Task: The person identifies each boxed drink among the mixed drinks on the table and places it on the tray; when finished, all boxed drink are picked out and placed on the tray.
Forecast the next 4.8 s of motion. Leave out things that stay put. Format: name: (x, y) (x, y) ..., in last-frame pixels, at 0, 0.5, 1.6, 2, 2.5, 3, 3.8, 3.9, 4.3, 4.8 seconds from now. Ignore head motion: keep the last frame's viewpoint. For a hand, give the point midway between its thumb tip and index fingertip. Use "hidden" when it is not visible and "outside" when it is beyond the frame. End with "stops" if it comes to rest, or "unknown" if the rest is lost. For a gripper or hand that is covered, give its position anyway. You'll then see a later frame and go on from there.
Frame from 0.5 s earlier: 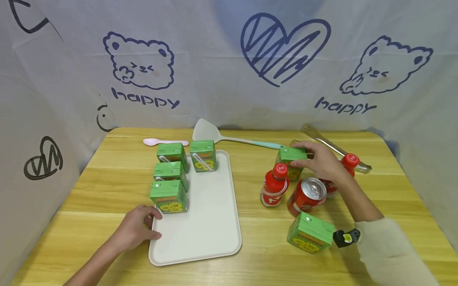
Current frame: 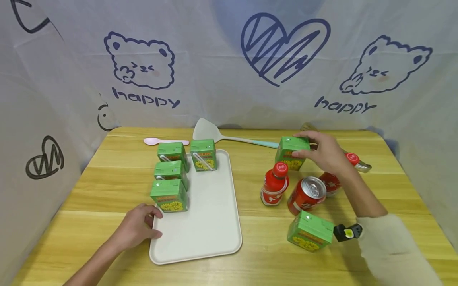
green drink carton: (292, 153) (294, 141) (230, 153) (215, 159) (204, 172) stops
right hand: (289, 144) (290, 133) (227, 144) (212, 151) (202, 163) (202, 165) (220, 175) (228, 179) (258, 192) (289, 210)

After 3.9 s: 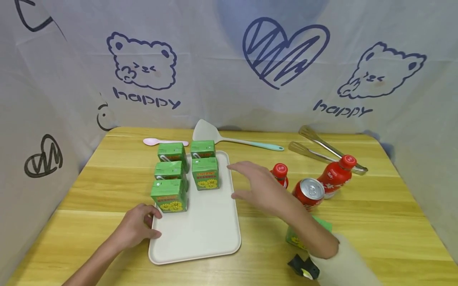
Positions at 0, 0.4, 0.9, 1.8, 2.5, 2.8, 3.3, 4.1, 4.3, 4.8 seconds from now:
green drink carton: (308, 234) (308, 234) (308, 234) (308, 232) (287, 220) (269, 216) (243, 205) (210, 194) (204, 194) (205, 194)
right hand: (228, 179) (259, 192) (288, 211) (300, 221) (281, 211) (263, 209) (236, 198) (204, 187) (199, 186) (204, 184)

